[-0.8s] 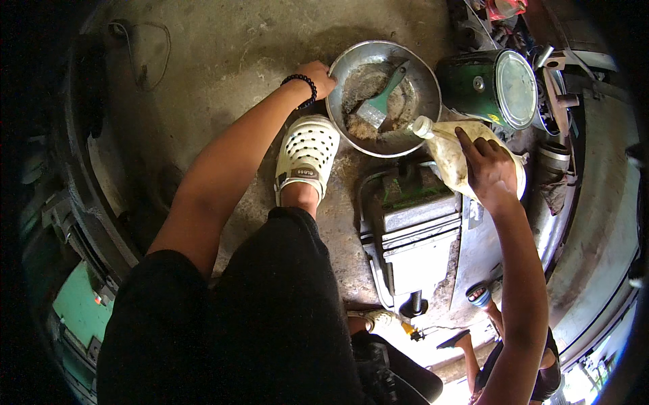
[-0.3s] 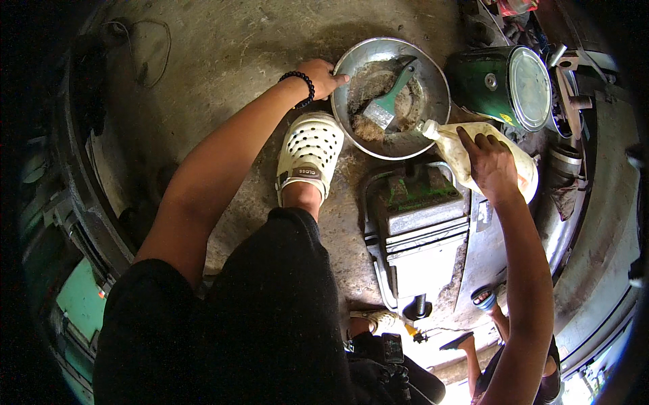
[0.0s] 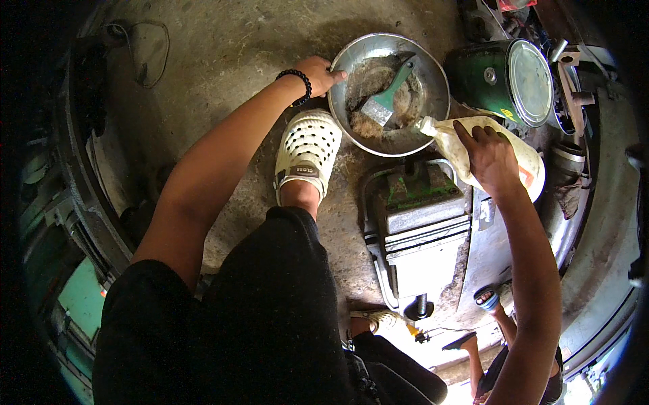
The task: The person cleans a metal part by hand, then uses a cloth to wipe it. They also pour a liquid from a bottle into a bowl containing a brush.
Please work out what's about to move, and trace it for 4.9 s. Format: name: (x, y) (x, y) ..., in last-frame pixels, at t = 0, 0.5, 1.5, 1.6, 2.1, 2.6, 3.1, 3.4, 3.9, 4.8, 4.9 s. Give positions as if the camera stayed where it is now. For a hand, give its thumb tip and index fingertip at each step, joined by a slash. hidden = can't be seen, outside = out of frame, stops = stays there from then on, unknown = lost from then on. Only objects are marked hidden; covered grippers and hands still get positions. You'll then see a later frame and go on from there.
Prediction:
yellowish-white plastic jug: (485, 155) (488, 157) (490, 155) (490, 156) (484, 149) (491, 152) (494, 144) (490, 137) (466, 55) hidden hidden
left hand: (351, 74)/(323, 68) (352, 75)/(324, 77) (335, 47)/(317, 49) (339, 49)/(330, 53) (397, 92)/(385, 77) (484, 116)/(471, 87) (495, 112)/(474, 78) (495, 113)/(488, 75) (523, 32)/outside unknown
right hand: (473, 151)/(460, 122) (472, 145)/(455, 117) (472, 142)/(457, 116) (472, 142)/(457, 116) (481, 145)/(468, 121) (506, 156)/(508, 132) (512, 161)/(517, 137) (513, 156)/(521, 130) (503, 86)/(517, 57) (442, 207)/(464, 181) (430, 199)/(447, 173)

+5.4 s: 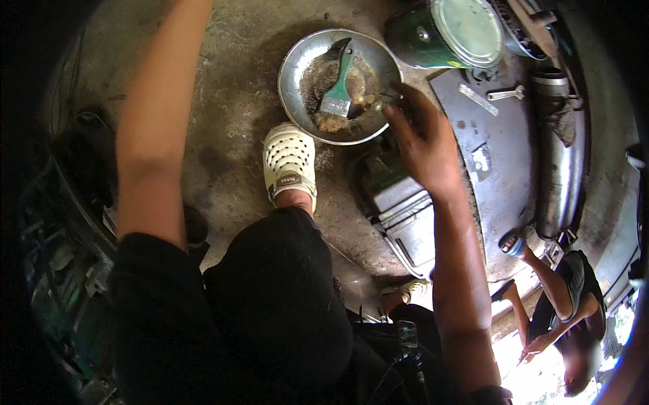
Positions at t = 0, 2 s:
right hand: (390, 119)/(397, 98) (500, 388)/(518, 376)

